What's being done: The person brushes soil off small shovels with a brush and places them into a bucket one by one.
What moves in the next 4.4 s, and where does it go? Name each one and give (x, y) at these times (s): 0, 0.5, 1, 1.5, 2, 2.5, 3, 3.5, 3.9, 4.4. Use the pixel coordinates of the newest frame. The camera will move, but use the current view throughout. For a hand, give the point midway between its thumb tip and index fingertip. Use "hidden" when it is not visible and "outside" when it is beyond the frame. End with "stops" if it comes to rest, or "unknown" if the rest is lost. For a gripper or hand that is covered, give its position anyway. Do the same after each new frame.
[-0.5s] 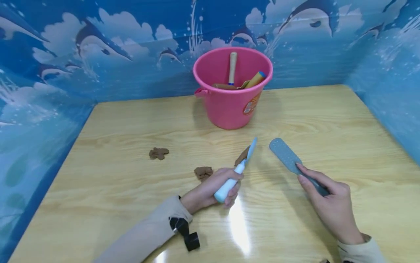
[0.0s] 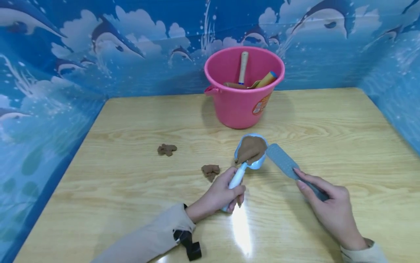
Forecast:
gray-blue brush: (292, 168) (260, 167) (258, 175) (262, 170) (263, 166) (258, 174) (271, 160) (271, 159) (266, 164) (264, 166)
large brown soil clump: (251, 149) (253, 147) (246, 149) (252, 149) (253, 150) (248, 152) (247, 159) (248, 160) (246, 157) (252, 151)
narrow brown soil piece: hidden hidden hidden (245, 143) (260, 135) stops
right hand: (297, 180) (269, 175) (267, 183) (272, 179) (271, 178) (268, 181) (275, 174) (276, 175) (272, 177) (271, 178)

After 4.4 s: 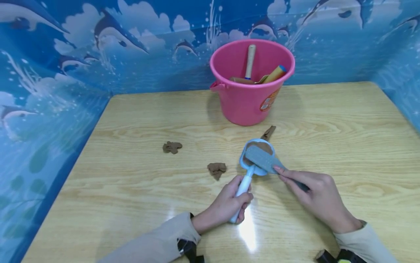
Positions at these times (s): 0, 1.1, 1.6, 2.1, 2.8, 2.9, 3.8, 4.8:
gray-blue brush: (272, 165) (274, 162) (275, 161) (279, 159) (268, 171) (275, 164) (272, 167) (271, 168)
large brown soil clump: (260, 150) (252, 156) (251, 156) (255, 154) (258, 150) (260, 147) (260, 148) (279, 158)

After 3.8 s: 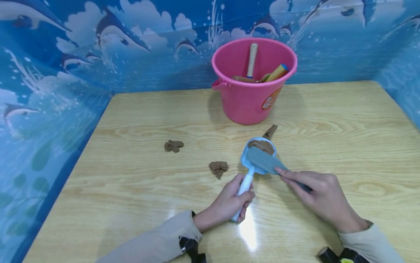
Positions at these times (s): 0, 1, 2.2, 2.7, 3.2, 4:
gray-blue brush: (274, 166) (273, 167) (272, 165) (264, 175) stops
large brown soil clump: (262, 147) (281, 157) stops
right hand: (286, 175) (286, 177) (278, 178) (270, 188) stops

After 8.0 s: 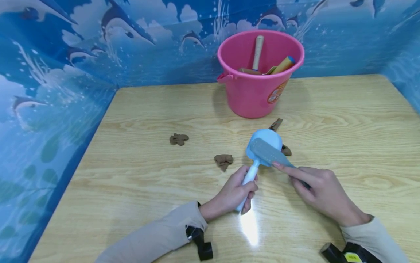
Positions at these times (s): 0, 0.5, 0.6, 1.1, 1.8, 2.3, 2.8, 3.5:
light blue plastic shovel: (258, 160) (254, 166) (258, 167) (252, 162) (255, 170) (251, 169) (253, 171) hidden
gray-blue brush: (278, 159) (302, 142) (296, 147) (297, 148) (274, 163) (279, 157) (292, 150) (320, 148)
left hand: (258, 185) (254, 184) (255, 183) (240, 189) (259, 186) (251, 184) (249, 189) unknown
right hand: (289, 167) (304, 158) (299, 163) (298, 164) (282, 174) (286, 172) (291, 164) (319, 159)

